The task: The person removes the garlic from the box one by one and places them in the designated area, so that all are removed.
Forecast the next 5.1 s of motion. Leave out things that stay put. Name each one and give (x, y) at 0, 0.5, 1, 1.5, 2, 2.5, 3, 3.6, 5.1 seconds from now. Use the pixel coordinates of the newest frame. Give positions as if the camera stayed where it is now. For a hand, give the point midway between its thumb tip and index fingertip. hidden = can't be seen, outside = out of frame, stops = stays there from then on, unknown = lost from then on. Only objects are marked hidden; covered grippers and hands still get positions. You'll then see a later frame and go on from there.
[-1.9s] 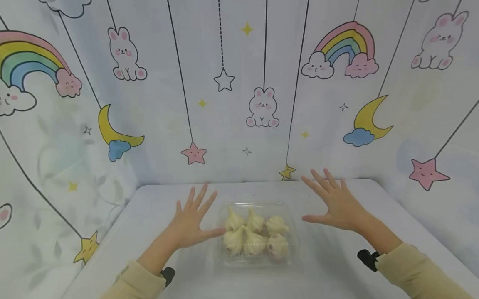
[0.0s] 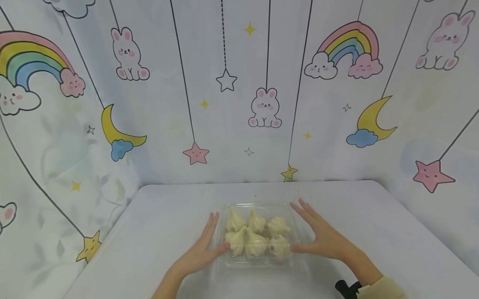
clear plastic clamshell box: (260, 234) (260, 234) (260, 234) (260, 234) (260, 234) (260, 232) (260, 230) (260, 229) (260, 218)
right hand: (293, 225) (290, 232) (286, 238) (284, 239) (284, 237) (283, 236) (284, 233) (287, 223) (292, 184)

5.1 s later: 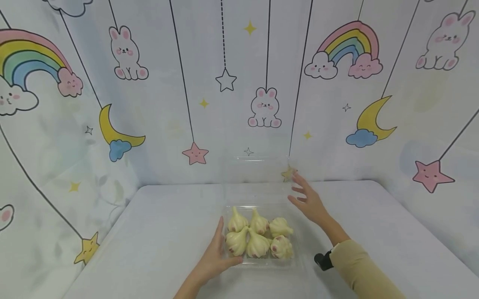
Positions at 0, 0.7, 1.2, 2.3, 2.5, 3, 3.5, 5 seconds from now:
right hand: (293, 184) (290, 194) (290, 199) (289, 201) (289, 202) (281, 204) (267, 207) (234, 214)

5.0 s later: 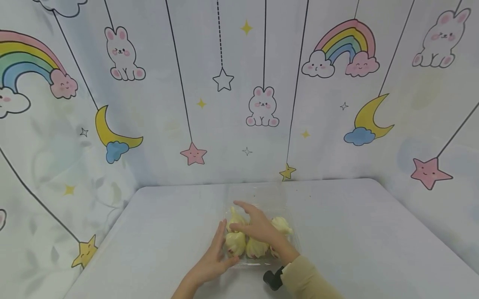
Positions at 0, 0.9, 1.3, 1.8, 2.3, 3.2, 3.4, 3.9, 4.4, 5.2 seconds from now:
garlic bulb: (237, 221) (237, 221) (237, 221) (236, 220) (235, 219) (241, 213) (243, 213) (249, 210) (258, 209) (276, 207)
right hand: (233, 214) (229, 216) (227, 218) (226, 219) (229, 218) (240, 209) (241, 209) (248, 205) (256, 204) (276, 204)

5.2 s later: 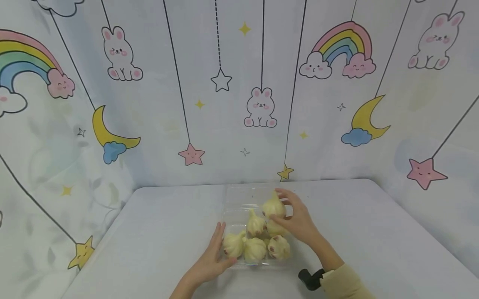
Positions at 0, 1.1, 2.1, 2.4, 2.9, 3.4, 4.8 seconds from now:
garlic bulb: (274, 207) (294, 203) (306, 208) (305, 212) (307, 217) (306, 218) (305, 221)
right hand: (274, 204) (295, 201) (307, 204) (307, 209) (307, 213) (306, 215) (306, 208)

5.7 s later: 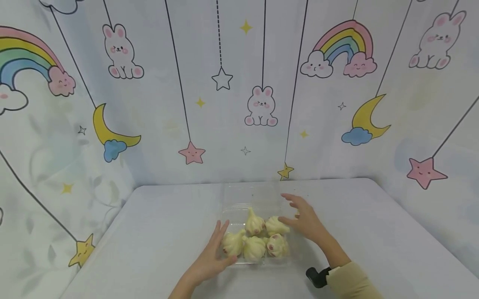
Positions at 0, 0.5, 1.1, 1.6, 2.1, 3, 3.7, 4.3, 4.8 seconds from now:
garlic bulb: (255, 224) (255, 224) (255, 224) (255, 224) (253, 222) (252, 222) (251, 218) (257, 215) (267, 213)
right hand: (282, 208) (269, 209) (258, 212) (251, 216) (248, 221) (245, 220) (247, 216) (253, 212) (264, 210)

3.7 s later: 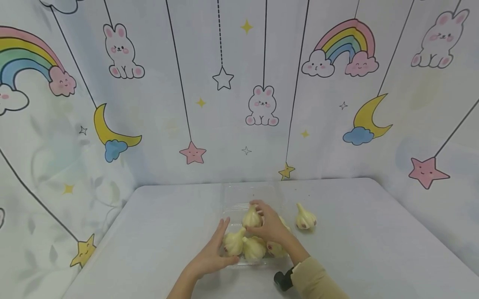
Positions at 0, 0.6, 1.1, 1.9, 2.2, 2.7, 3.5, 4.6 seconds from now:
garlic bulb: (252, 218) (258, 215) (268, 213) (290, 206) (301, 204) (316, 202) (326, 209) (325, 216)
right hand: (248, 216) (254, 212) (266, 210) (290, 204) (300, 202) (316, 200) (326, 206) (323, 214)

